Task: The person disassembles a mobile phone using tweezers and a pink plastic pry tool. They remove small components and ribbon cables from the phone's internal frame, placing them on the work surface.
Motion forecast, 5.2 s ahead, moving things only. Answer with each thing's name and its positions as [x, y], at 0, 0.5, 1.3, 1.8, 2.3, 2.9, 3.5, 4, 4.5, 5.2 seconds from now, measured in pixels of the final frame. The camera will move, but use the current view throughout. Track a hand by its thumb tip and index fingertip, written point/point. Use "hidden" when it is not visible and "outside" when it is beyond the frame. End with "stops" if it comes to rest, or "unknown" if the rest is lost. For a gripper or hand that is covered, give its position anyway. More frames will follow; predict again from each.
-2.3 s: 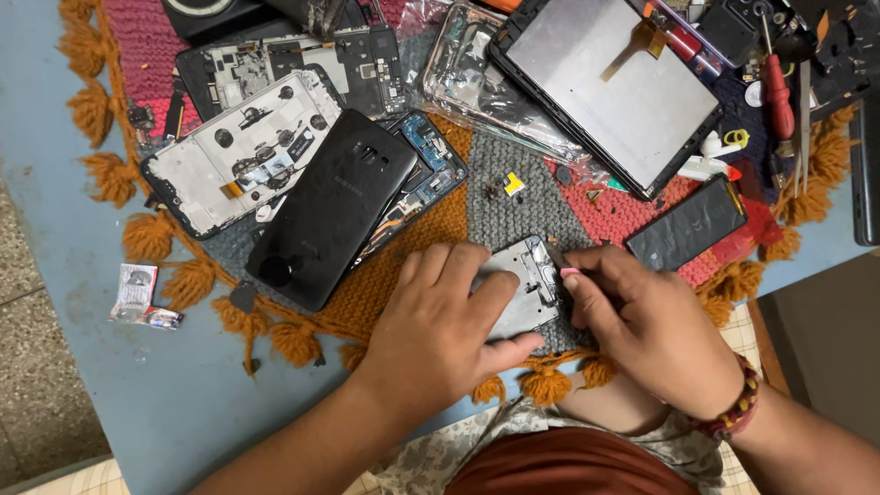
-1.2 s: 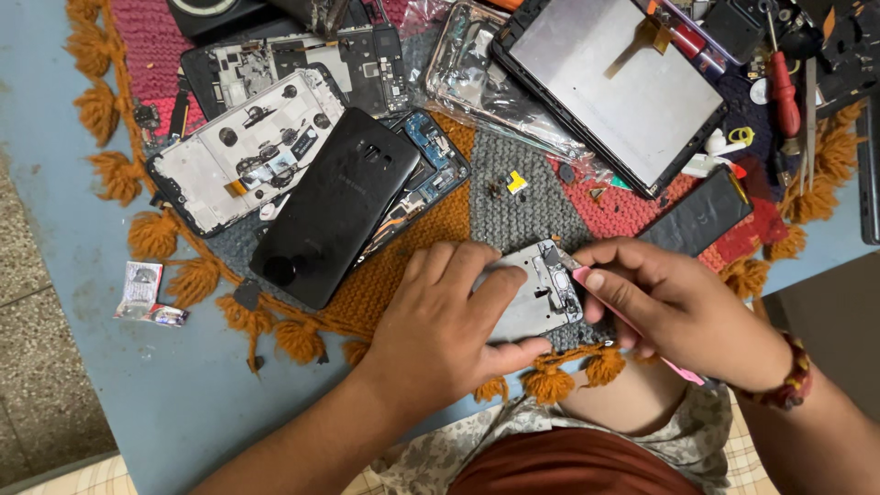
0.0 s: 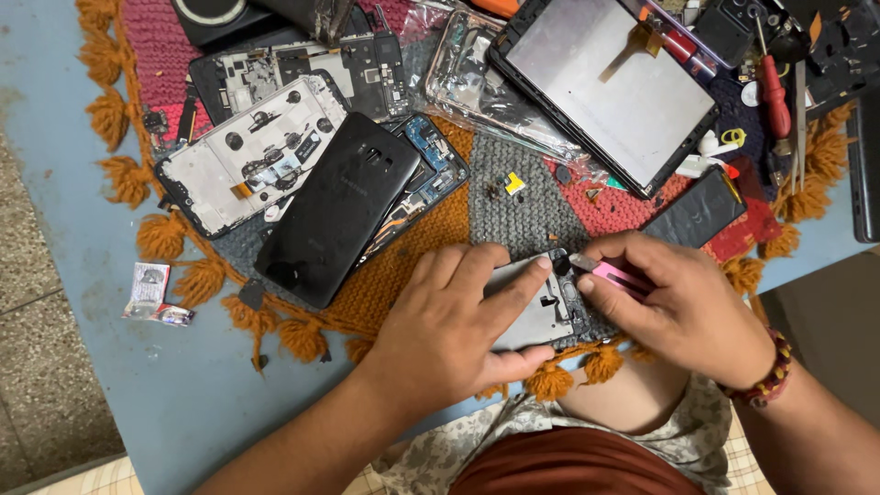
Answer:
pink blade pry tool: [622, 281] [620, 275] [613, 279] [614, 274] [617, 278] [610, 287] [609, 270] [606, 272] [595, 276] [596, 281]
left hand: [546, 356]/[541, 264] [546, 356]/[542, 266] [543, 359]/[540, 271] [541, 358]/[537, 271] [542, 359]/[535, 263] [542, 358]/[536, 266] [542, 358]/[536, 265] [541, 355]/[535, 263] [542, 358]/[535, 271] [540, 358]/[531, 281]
right hand: [590, 291]/[590, 260] [586, 293]/[590, 255] [573, 295]/[568, 259] [581, 289]/[565, 264] [588, 292]/[571, 270] [572, 303]/[572, 276] [574, 288]/[580, 266] [574, 293]/[585, 268] [558, 304]/[552, 260] [565, 301]/[555, 285]

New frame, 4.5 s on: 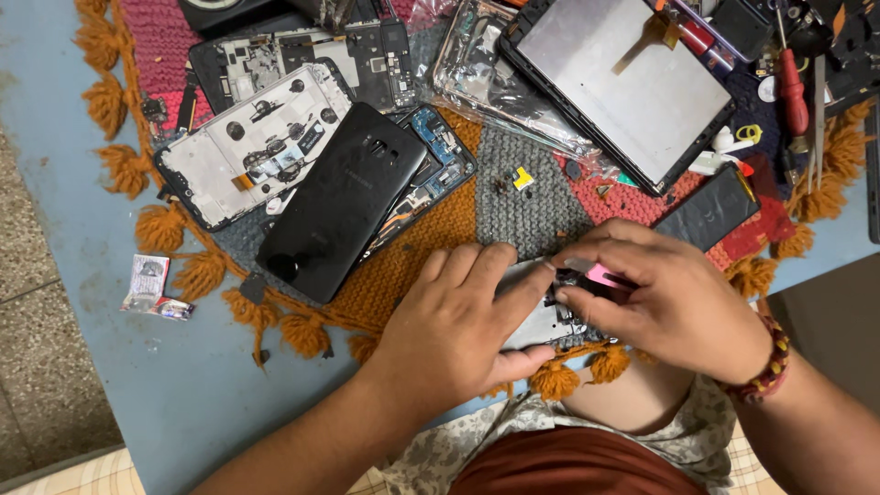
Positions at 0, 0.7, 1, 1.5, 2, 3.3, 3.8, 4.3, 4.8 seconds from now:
grey phone inner frame: [533, 311] [535, 310] [534, 310] [535, 310] [534, 308] [523, 294] [487, 295] [493, 300] [504, 310]
pink blade pry tool: [605, 276] [605, 281] [605, 279] [607, 281] [606, 281] [689, 254] [667, 268] [642, 268] [633, 261]
left hand: [548, 358]/[543, 270] [546, 359]/[539, 280] [545, 358]/[538, 281] [545, 360]/[537, 280] [544, 358]/[537, 279] [550, 349]/[525, 259] [477, 240]/[540, 275] [475, 246]/[542, 275] [507, 277]/[548, 260]
right hand: [566, 304]/[561, 259] [573, 301]/[563, 284] [572, 301]/[564, 285] [578, 306]/[568, 291] [577, 306]/[564, 293] [640, 264]/[626, 221] [607, 295]/[609, 253] [575, 285]/[588, 261] [557, 262]/[572, 244]

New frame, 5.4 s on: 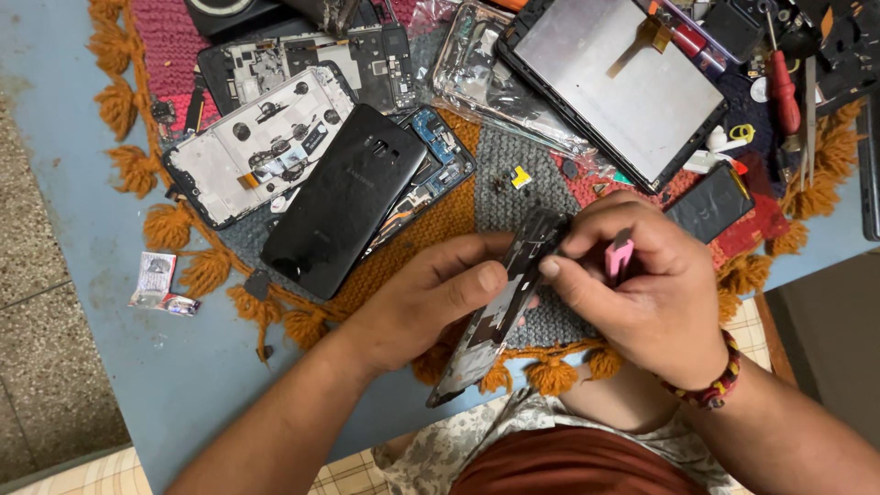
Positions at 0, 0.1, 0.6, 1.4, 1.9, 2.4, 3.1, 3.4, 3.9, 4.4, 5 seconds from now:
grey phone inner frame: [498, 305] [497, 306] [501, 308] [499, 307] [498, 308] [493, 308] [488, 312] [487, 320] [490, 319] [481, 305] [509, 282]
pink blade pry tool: [619, 256] [624, 256] [614, 264] [622, 256] [607, 269] [637, 254] [657, 263] [586, 277] [632, 251] [656, 268] [777, 145]
left hand: [498, 270]/[540, 259] [500, 271]/[543, 259] [505, 284]/[541, 249] [501, 279]/[535, 252] [497, 270]/[534, 252] [496, 260]/[533, 255] [494, 261]/[511, 283] [499, 272]/[515, 298] [503, 272]/[506, 298] [494, 275]/[482, 223] [523, 331]/[534, 239]
right hand: [549, 269]/[575, 253] [554, 268]/[579, 246] [549, 257]/[564, 240] [553, 264]/[574, 227] [549, 269]/[557, 248] [572, 253]/[583, 227] [598, 274]/[597, 241] [538, 272]/[545, 242] [595, 250]/[602, 232] [616, 276]/[616, 247] [787, 161]/[792, 119]

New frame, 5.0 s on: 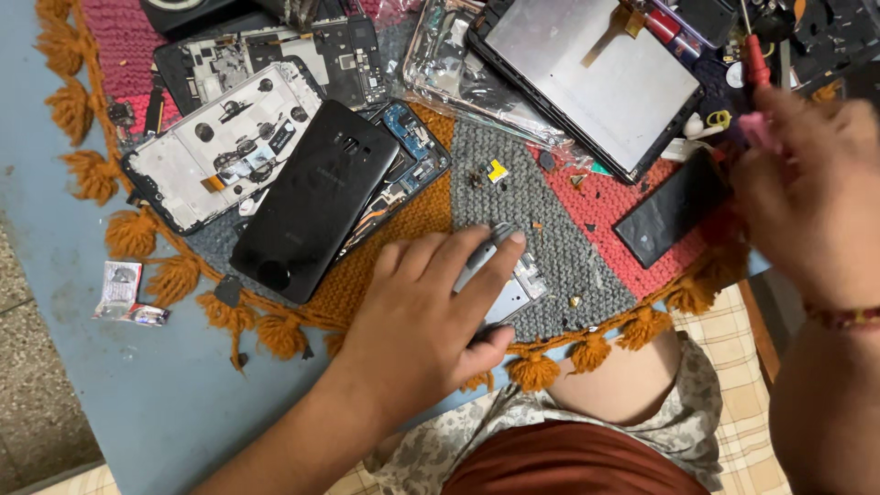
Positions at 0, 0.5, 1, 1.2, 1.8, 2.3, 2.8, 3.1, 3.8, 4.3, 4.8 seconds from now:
pink blade pry tool: [758, 133] [815, 91] [742, 144] stops
red-handled screwdriver: [755, 60] [755, 60] [755, 60] [755, 60] [771, 63] [798, 57] [688, 235] [597, 294] [586, 300] [564, 309] [558, 310]
left hand: [509, 334]/[515, 240] [510, 335]/[517, 242] [516, 338]/[512, 242] [512, 336]/[498, 237] [509, 335]/[490, 247] stops
right hand: [768, 148]/[772, 104] [806, 103]/[820, 91] [825, 110]/[836, 94] [784, 123]/[794, 115] [773, 103]/[796, 100] [804, 108]/[819, 86] [710, 238]/[716, 225] [601, 304]/[619, 261] [591, 304]/[615, 271] [578, 312]/[608, 279] [580, 318]/[608, 278]

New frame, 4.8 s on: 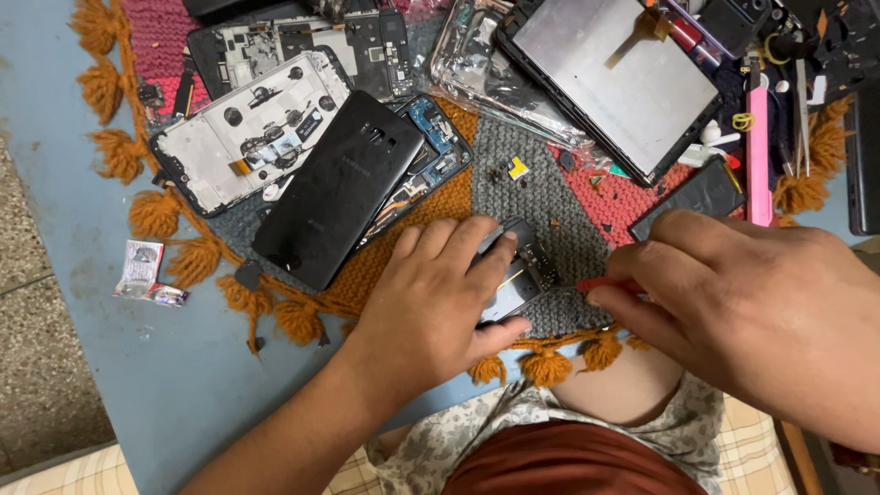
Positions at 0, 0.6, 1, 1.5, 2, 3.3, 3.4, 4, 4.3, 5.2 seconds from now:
red-handled screwdriver: [605, 286] [572, 292] [570, 290] [576, 292] [575, 290] [624, 204] [618, 199] [645, 195] stops
right hand: [598, 312]/[627, 274] [621, 343]/[590, 299] [636, 348]/[588, 299] [643, 349]/[589, 282] [638, 343]/[579, 270] [627, 227]/[647, 211] [624, 222]/[641, 207] [565, 318]/[554, 285] [562, 314]/[553, 289] [565, 274]/[577, 246]

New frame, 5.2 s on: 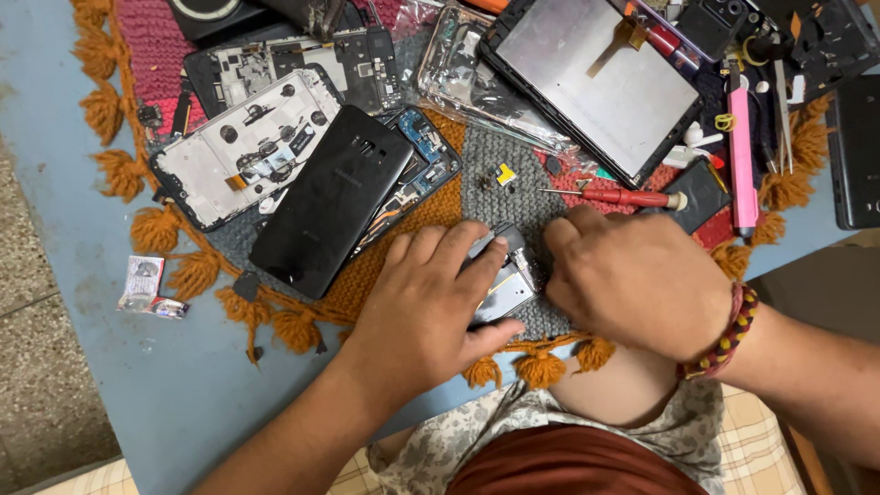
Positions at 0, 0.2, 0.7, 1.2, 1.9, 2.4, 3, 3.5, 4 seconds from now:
pink blade pry tool: [743, 154] [743, 154] [743, 154] [743, 154] [743, 154] [740, 144] [805, 152] [808, 229] [688, 345]
left hand: [520, 333]/[501, 244] [518, 333]/[500, 245] [518, 333]/[518, 253] [519, 332]/[513, 255] [519, 333]/[510, 258] stops
right hand: [556, 276]/[566, 249] [536, 284]/[558, 252] [540, 304]/[545, 268] [538, 302]/[547, 277] [616, 229]/[625, 207] [730, 186]/[754, 162] [816, 198]/[799, 163] [828, 287]/[842, 278] [635, 371]/[673, 363]

